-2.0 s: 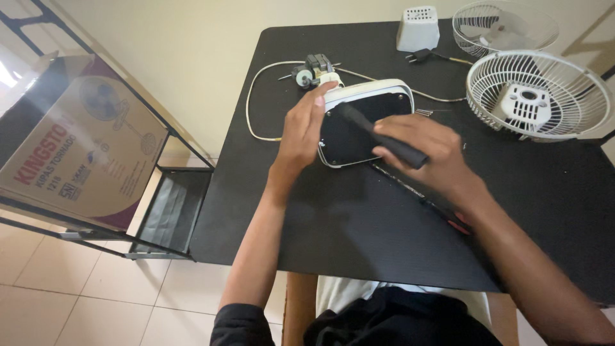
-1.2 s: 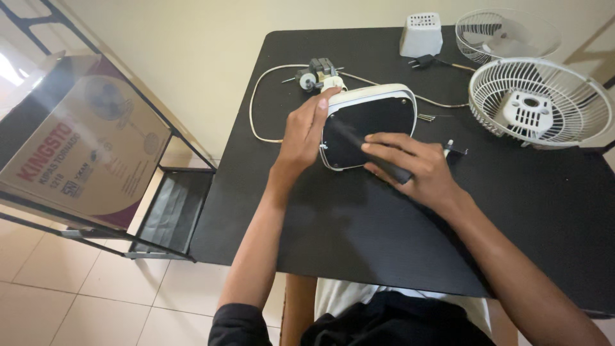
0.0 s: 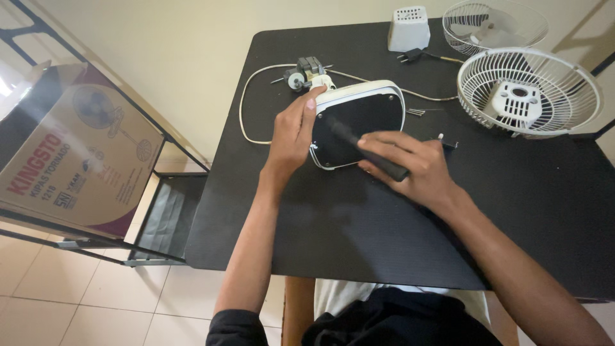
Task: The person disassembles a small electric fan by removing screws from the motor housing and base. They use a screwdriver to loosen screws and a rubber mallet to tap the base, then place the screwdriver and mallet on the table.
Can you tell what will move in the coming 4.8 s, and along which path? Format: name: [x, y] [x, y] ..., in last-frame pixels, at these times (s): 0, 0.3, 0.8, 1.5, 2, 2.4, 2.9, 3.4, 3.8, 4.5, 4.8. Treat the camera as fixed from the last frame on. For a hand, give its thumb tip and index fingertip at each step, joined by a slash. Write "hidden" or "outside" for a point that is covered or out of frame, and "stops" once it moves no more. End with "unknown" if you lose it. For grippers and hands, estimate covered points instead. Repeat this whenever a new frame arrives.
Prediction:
black-handled brush: [366, 151] [363, 155] [360, 155] [379, 148] [369, 155] [353, 162] [359, 164] [360, 163] [361, 163] [361, 168] [379, 149]
left hand: [309, 99]/[323, 88] [308, 100]/[322, 88] [309, 101]/[322, 89] [309, 100]/[322, 88] [308, 100]/[321, 89] [309, 100]/[322, 89] [327, 117]/[323, 88] [323, 128]/[323, 87] [323, 128]/[324, 87] [325, 120]/[323, 88] [326, 120]/[323, 87]
right hand: [362, 167]/[362, 145] [359, 170]/[358, 148] [358, 171]/[356, 149] [371, 158]/[375, 142] [360, 167]/[363, 147] [347, 180]/[346, 158] [354, 178]/[355, 155] [357, 174]/[359, 152] [359, 173]/[358, 152] [358, 177]/[355, 160] [368, 166]/[369, 146]

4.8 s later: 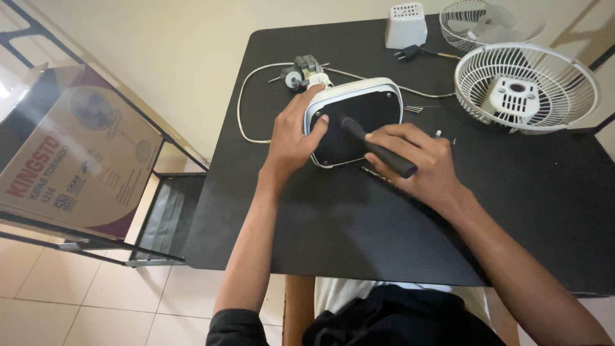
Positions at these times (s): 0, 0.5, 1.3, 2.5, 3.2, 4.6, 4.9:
black-handled brush: [377, 146] [380, 154] [386, 139] [415, 125] [420, 129] stops
white fan base with black bottom plate: [354, 123] [353, 124] [353, 124] [349, 111] stops
left hand: [323, 118]/[320, 85] [324, 119]/[322, 85] [332, 120]/[333, 90] [371, 133]/[369, 111] stops
right hand: [366, 163]/[366, 143] [369, 158]/[374, 142] [375, 153]/[378, 135] [404, 127]/[409, 115] stops

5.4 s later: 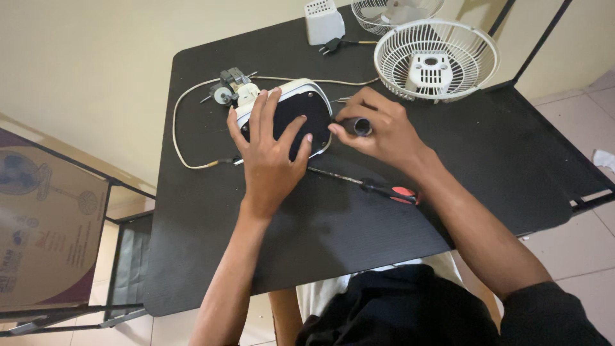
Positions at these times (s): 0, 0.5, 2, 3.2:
black-handled brush: [352, 125] [348, 101] [356, 96] [336, 126]
left hand: [308, 137]/[302, 120] [308, 138]/[302, 121] [308, 138]/[302, 121] [272, 124]/[257, 95]
right hand: [334, 128]/[339, 116] [339, 115]/[352, 88] [346, 105]/[356, 85] [329, 138]/[335, 114]

